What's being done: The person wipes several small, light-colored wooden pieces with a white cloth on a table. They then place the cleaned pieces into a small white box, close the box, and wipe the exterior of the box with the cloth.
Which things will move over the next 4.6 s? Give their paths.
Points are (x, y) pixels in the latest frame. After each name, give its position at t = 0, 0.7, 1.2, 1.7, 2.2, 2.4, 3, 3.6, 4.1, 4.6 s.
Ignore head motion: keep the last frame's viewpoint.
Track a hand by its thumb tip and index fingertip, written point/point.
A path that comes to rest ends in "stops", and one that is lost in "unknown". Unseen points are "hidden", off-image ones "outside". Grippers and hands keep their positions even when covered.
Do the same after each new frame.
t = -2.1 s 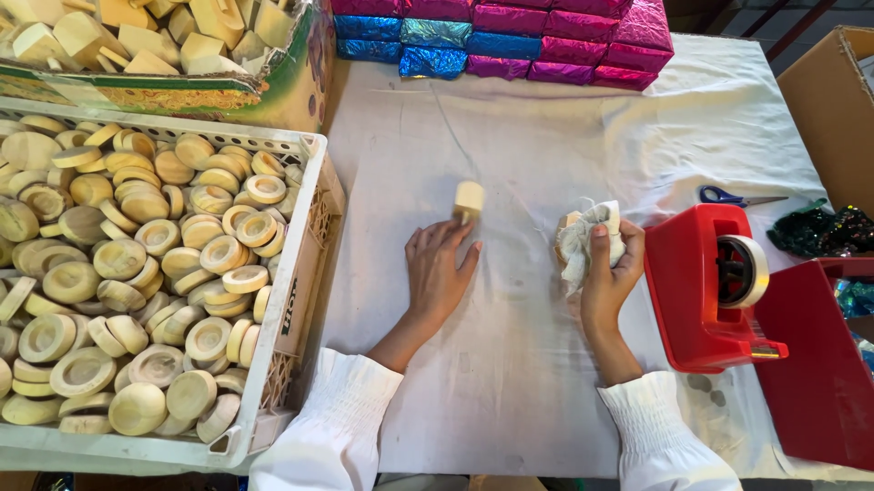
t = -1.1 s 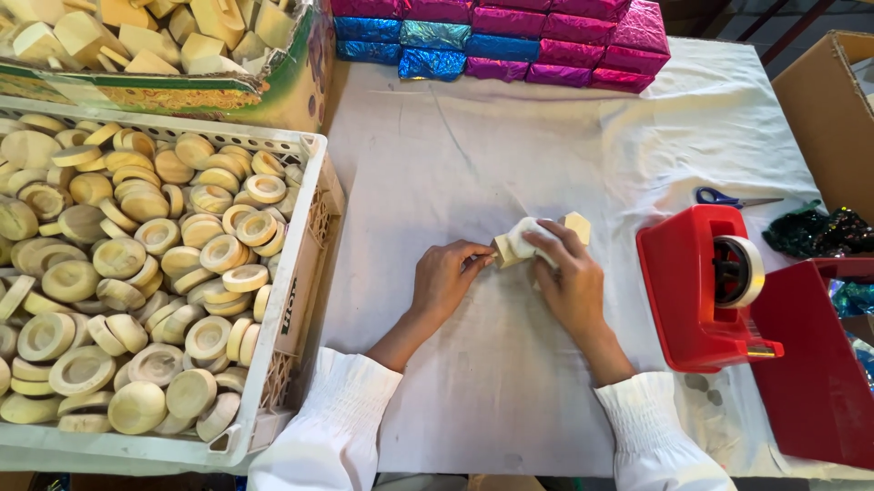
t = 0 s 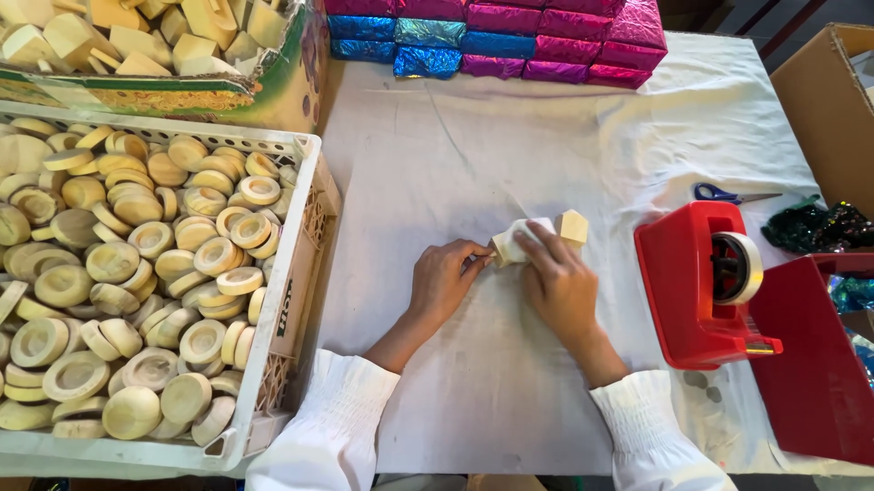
white cloth: (526, 239) (504, 247) (539, 225) (537, 238) (520, 237) (540, 229) (527, 240) (540, 241) (514, 247) (522, 245)
right hand: (531, 265)/(516, 235) (522, 270)/(503, 238) (547, 252)/(535, 219) (547, 257)/(540, 229) (535, 260)/(520, 224) (547, 250)/(540, 213) (535, 258)/(525, 228) (545, 256)/(538, 231) (531, 262)/(515, 232) (529, 265)/(518, 235)

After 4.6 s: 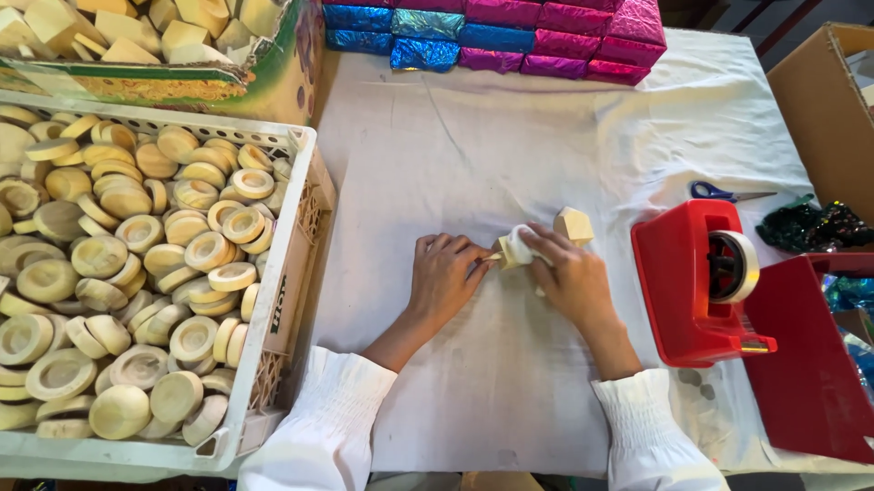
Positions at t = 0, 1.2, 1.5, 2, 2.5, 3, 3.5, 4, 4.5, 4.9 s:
white cloth: (524, 243) (535, 240) (534, 236) (537, 240) (541, 239) (538, 240) (546, 237) (538, 247) (571, 224) (561, 230)
wooden spinning top with peg: (574, 225) (574, 225) (574, 225) (574, 225) (574, 225) (574, 225) (574, 225) (574, 225) (558, 237) (548, 245)
left hand: (492, 262)/(487, 258) (492, 264)/(487, 258) (494, 263)/(488, 256) (494, 265)/(487, 260) (495, 263)/(489, 258) (492, 259)/(484, 257) (499, 262)/(493, 261) (500, 263)/(490, 257) (486, 248)/(480, 246) (510, 268)/(505, 228)
right hand: (532, 263)/(521, 233) (544, 258)/(536, 232) (546, 257)/(534, 223) (545, 255)/(536, 229) (552, 250)/(540, 228) (549, 256)/(538, 232) (541, 239)/(534, 227) (531, 245)/(526, 226) (557, 235)/(576, 201) (561, 229)/(561, 217)

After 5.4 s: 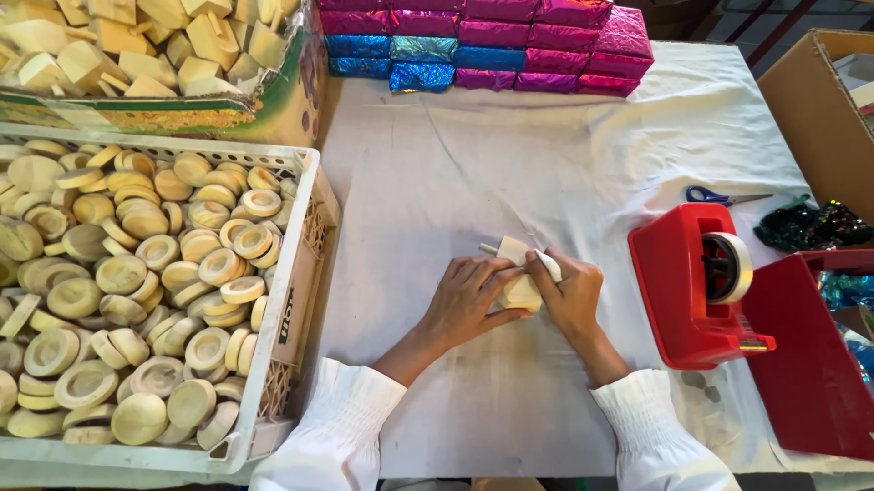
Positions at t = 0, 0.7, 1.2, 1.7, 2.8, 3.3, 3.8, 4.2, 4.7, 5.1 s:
white cloth: (548, 265) (609, 233) (608, 229) (632, 230) (639, 230) (643, 231) (612, 244) stops
wooden spinning top with peg: (520, 292) (523, 293) (507, 259) hidden (507, 274) stops
left hand: (528, 315)/(521, 269) (521, 308)/(517, 278) (511, 277)/(500, 253) (549, 233)/(529, 221) (531, 229)/(525, 206) unknown
right hand: (531, 253)/(535, 266) (659, 228)/(620, 218) (634, 219)/(618, 220) (652, 223)/(641, 222) (662, 223)/(649, 223) (663, 223)/(653, 221) (631, 231)/(627, 234) (626, 231)/(620, 232) stops

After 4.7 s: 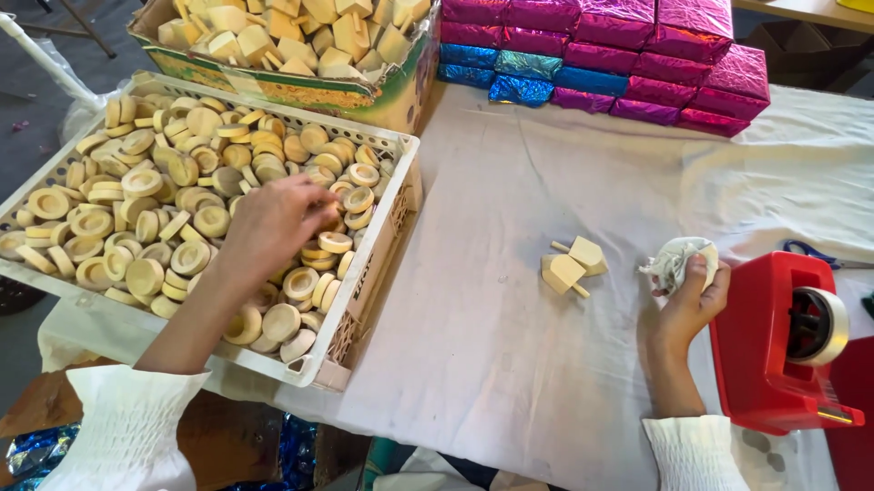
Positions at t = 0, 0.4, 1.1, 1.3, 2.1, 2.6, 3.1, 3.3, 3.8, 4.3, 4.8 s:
white cloth: (679, 266) (678, 267) (672, 258) (672, 258) (647, 259) (648, 264) (649, 263) (644, 259) (650, 270) (647, 262) (660, 275)
round wooden disc: hidden hidden (372, 182) (470, 141) (642, 249) (632, 259) (631, 269) (630, 262) (646, 274) (631, 249) (648, 280)
round wooden disc: hidden hidden hidden hidden hidden hidden (611, 231) (595, 207) hidden hidden hidden
left hand: (340, 212)/(335, 197) (370, 205)/(368, 184) (367, 188)/(370, 172) (463, 149)/(461, 131) (639, 262)/(660, 235) (633, 274)/(651, 247) (616, 246)/(633, 201) (593, 204)/(607, 167) (614, 227)/(633, 217) (625, 270)/(642, 237) (643, 298)/(671, 250)
right hand: (701, 256)/(694, 259) (698, 256)/(691, 260) (694, 253)/(682, 257) (691, 252)/(680, 256) (665, 251)/(647, 234) (661, 253)/(644, 242) (651, 256)/(643, 247) (639, 256)/(646, 245) (675, 253)/(655, 257) (638, 258)/(639, 241) (684, 255)/(651, 257)

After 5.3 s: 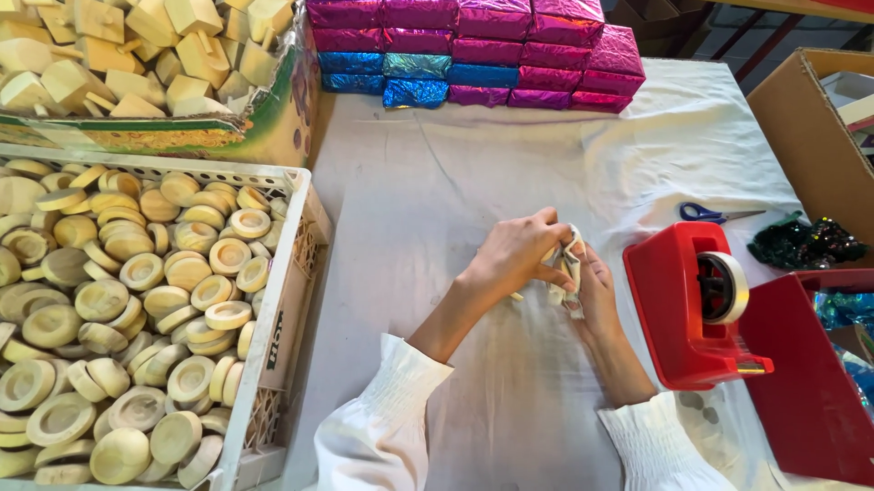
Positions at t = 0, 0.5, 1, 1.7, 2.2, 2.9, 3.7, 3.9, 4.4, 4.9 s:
white cloth: (568, 266) (574, 260) (567, 273) (561, 266) (572, 265) (567, 279) (567, 271) (569, 270) (583, 264) (572, 249)
round wooden disc: (557, 258) (561, 253) (560, 267) hidden hidden hidden hidden hidden (501, 222) (467, 237)
left hand: (575, 286)/(566, 245) (563, 271)/(555, 241) (564, 288)/(555, 249) (537, 266)/(545, 247) (555, 267)/(555, 248) (567, 266)/(593, 232) (560, 247)/(568, 228) (561, 248)/(567, 231) (512, 231)/(507, 201) (533, 237)/(532, 207)
right hand: (580, 246)/(562, 240) (586, 248)/(571, 234) (578, 250)/(560, 248) (564, 252)/(554, 227) (570, 250)/(561, 238) (577, 249)/(563, 252) (573, 248)/(556, 250) (575, 248)/(559, 251) (595, 239)/(585, 245) (607, 248)/(570, 229)

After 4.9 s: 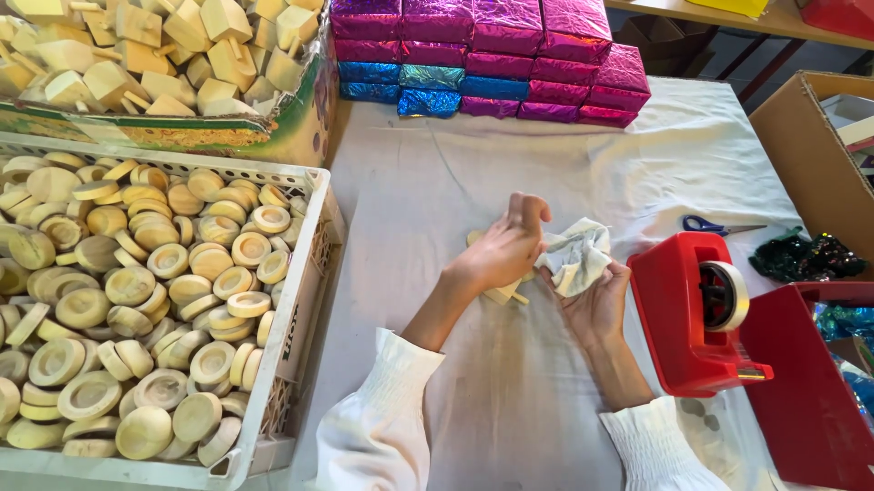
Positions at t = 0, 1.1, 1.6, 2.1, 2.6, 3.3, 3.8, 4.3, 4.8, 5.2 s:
white cloth: (576, 255) (572, 268) (576, 270) (568, 280) (572, 289) (573, 284) (571, 295) (581, 273) (583, 264) (577, 241)
round wooden disc: hidden hidden hidden (558, 274) (570, 277) (573, 280) (574, 281) (541, 245) (507, 208) (507, 208)
left hand: (540, 243)/(539, 213) (565, 255)/(564, 243) (566, 264)/(590, 230) (559, 267)/(598, 216) (571, 280)/(607, 232) (568, 270)/(592, 232) (569, 280)/(590, 243) (543, 240)/(549, 188) (568, 290)/(593, 239) (570, 253)/(569, 229)
right hand: (611, 255)/(574, 236) (591, 253)/(568, 245) (583, 256)/(568, 249) (582, 254)/(565, 251) (585, 251)/(565, 254) (592, 255)/(569, 245) (582, 261)/(566, 254) (608, 251)/(581, 248) (640, 259)/(571, 234) (628, 253)/(650, 233)

